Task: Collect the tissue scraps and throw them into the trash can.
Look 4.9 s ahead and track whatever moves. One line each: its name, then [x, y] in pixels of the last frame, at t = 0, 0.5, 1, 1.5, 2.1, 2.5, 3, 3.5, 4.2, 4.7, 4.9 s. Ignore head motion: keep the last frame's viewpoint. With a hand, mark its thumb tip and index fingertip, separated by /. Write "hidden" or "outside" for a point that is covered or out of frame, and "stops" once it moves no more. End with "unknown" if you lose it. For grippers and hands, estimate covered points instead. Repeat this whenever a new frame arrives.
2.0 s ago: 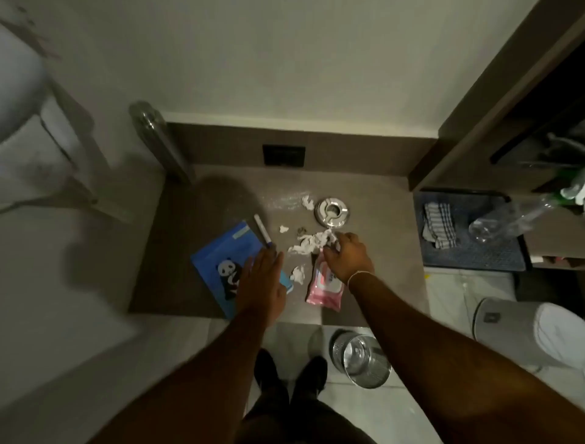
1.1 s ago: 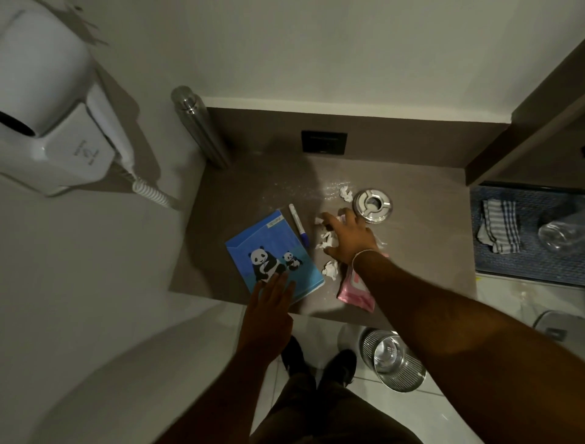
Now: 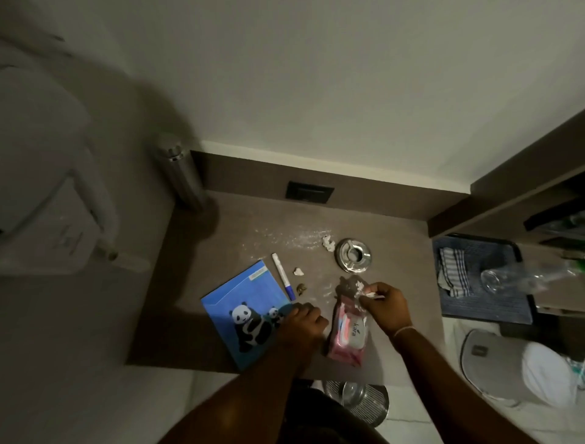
crumpled white tissue scraps: [367, 295] [359, 282] [351, 269] [331, 243] [308, 266] [302, 272] [322, 269] [353, 282] [417, 381] outside outside
left hand: [318, 336]/[319, 324] [312, 305]/[313, 295] [306, 293]/[305, 286] [302, 282]/[299, 278] [299, 290]/[300, 285] [281, 288]/[283, 283] [313, 257]/[313, 248] [348, 273]/[349, 266] [418, 365]/[416, 359] outside/[392, 438] outside/[370, 426]
right hand: [361, 304]/[363, 301] [343, 329]/[345, 307] [343, 272]/[348, 264] [333, 241]/[332, 238] [306, 272]/[299, 256] [299, 274]/[300, 269] [312, 255]/[304, 254] [354, 273]/[349, 269] [408, 346]/[405, 353] outside outside

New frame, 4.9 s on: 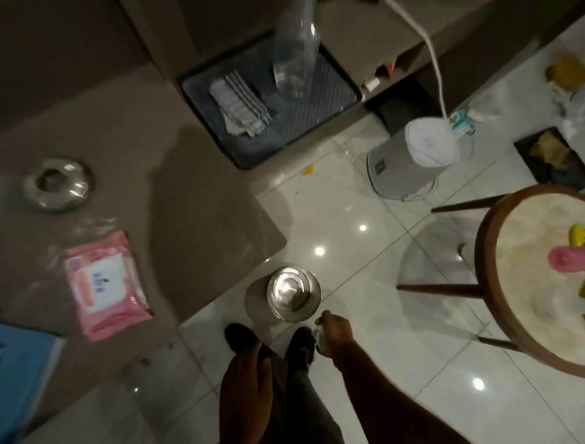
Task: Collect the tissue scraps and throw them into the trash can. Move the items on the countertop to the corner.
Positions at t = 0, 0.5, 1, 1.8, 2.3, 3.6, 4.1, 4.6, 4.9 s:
blue panda notebook: [20, 380] [20, 380] [20, 380] [20, 380] [20, 380] outside outside outside outside
pink wet wipes pack: [106, 285] [106, 285] [106, 285] [106, 285] [106, 285] [95, 275] [17, 278] outside outside
left hand: [269, 358]/[262, 339] [271, 341]/[266, 319] [218, 297]/[207, 258] outside outside outside outside outside outside
right hand: [322, 318]/[315, 325] [307, 294]/[310, 299] [280, 240]/[289, 209] outside outside [6, 311]/[63, 241] outside outside outside

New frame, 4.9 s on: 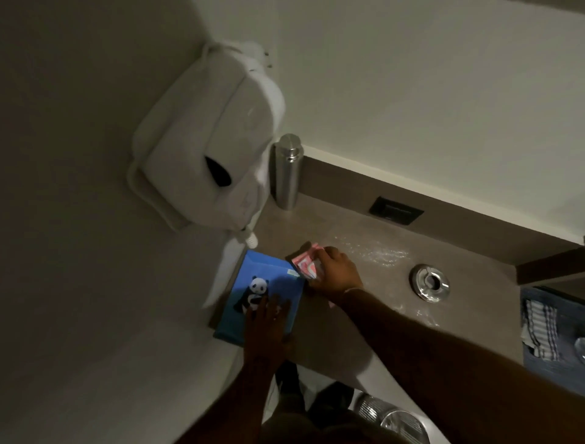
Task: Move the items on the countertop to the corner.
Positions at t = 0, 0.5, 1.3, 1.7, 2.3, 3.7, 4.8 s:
pink wet wipes pack: [311, 264] [271, 245] [285, 244] stops
white marker with blue cap: [355, 280] [355, 280] [355, 280] [355, 280] [364, 281] [317, 321] [306, 305]
round steel ashtray: [430, 283] [430, 283] [430, 283] [430, 283] [426, 279] [305, 214] [309, 217]
left hand: [294, 338]/[287, 301] [285, 334]/[279, 299] [311, 290]/[301, 266] [322, 288]/[312, 274] [368, 291]/[355, 289] [312, 341]/[302, 329] [311, 308]/[302, 305]
right hand: [307, 283]/[315, 252] [279, 259]/[273, 232] [457, 364]/[464, 352] [452, 344]/[461, 333] [419, 288]/[445, 262] [300, 230]/[310, 203] [368, 260]/[379, 242]

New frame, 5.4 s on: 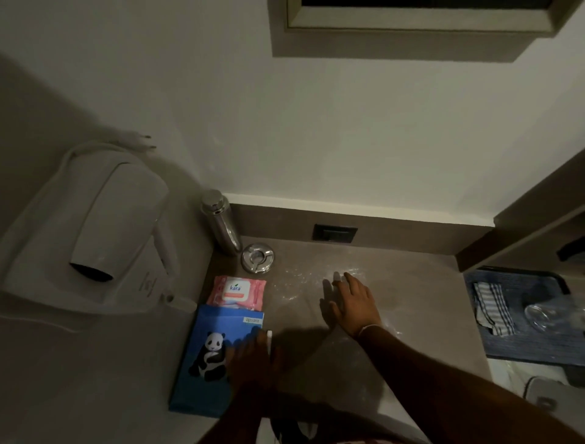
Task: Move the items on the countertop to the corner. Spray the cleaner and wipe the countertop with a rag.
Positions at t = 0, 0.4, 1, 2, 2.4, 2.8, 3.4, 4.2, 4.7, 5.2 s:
clear spray bottle with green and white nozzle: [555, 315] [555, 315] [555, 315] outside outside [496, 382] [452, 386] [435, 379] [443, 402] outside
left hand: [280, 344]/[264, 336] [341, 308]/[329, 279] [408, 321]/[398, 290] [388, 351]/[377, 323] [360, 343]/[346, 312] [340, 335]/[322, 305] [318, 339]/[303, 314] [277, 338]/[262, 319] [295, 337]/[284, 316] [318, 333]/[309, 310]
right hand: [331, 300]/[339, 273] [357, 314]/[370, 284] [486, 314]/[512, 303] outside outside [476, 361]/[471, 353] [430, 371]/[432, 373] [402, 311]/[407, 311] [418, 402]/[428, 405] outside

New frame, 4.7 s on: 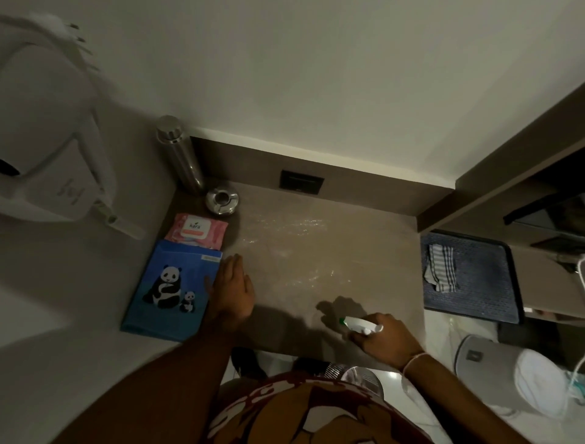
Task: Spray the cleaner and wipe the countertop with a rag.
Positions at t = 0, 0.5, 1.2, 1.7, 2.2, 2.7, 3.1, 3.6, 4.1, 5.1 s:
clear spray bottle with green and white nozzle: [375, 339] [475, 417] [478, 407] [511, 364] [536, 291] [522, 278] [513, 279] stops
striped checkered rag: [441, 267] [441, 267] [441, 267] [441, 267] [441, 267] [441, 267] [441, 267] [442, 256] [411, 335] [319, 317]
left hand: [247, 274]/[239, 255] [270, 273]/[266, 252] [283, 269]/[280, 247] [277, 282]/[268, 256] [286, 291]/[273, 268] [297, 301]/[289, 277] [296, 311]/[285, 289] [274, 332]/[267, 311] [254, 321]/[252, 299] [199, 324]/[200, 304]
right hand: [350, 336]/[359, 339] [448, 395]/[461, 407] [454, 314]/[459, 341] [548, 304]/[531, 313] outside/[576, 282] [551, 259]/[551, 265] [472, 286]/[475, 287] [440, 268]/[446, 257] [414, 358]/[421, 334] [320, 328]/[333, 304]

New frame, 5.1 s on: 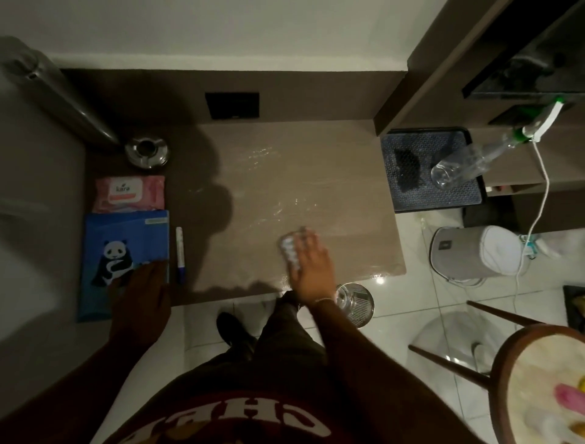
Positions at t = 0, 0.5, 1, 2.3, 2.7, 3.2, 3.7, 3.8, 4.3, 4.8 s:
striped checkered rag: [292, 249] [357, 217] [306, 210] [293, 239] [378, 167] [261, 205] [223, 163] [202, 205] [214, 146] [200, 240]
left hand: [162, 291]/[158, 271] [173, 269]/[166, 252] [190, 278]/[177, 255] [193, 274]/[178, 252] [202, 279]/[183, 240] [194, 258]/[174, 241] [188, 274]/[171, 259] [190, 276]/[175, 263] [180, 277]/[180, 271] [175, 266]/[175, 264]
right hand: [294, 259]/[302, 231] [339, 222]/[359, 205] [314, 223]/[305, 203] [314, 245]/[308, 218] [368, 173]/[385, 156] [274, 211]/[254, 194] [228, 179]/[219, 158] [213, 214]/[195, 200] [224, 163]/[214, 138] [218, 244]/[192, 232]

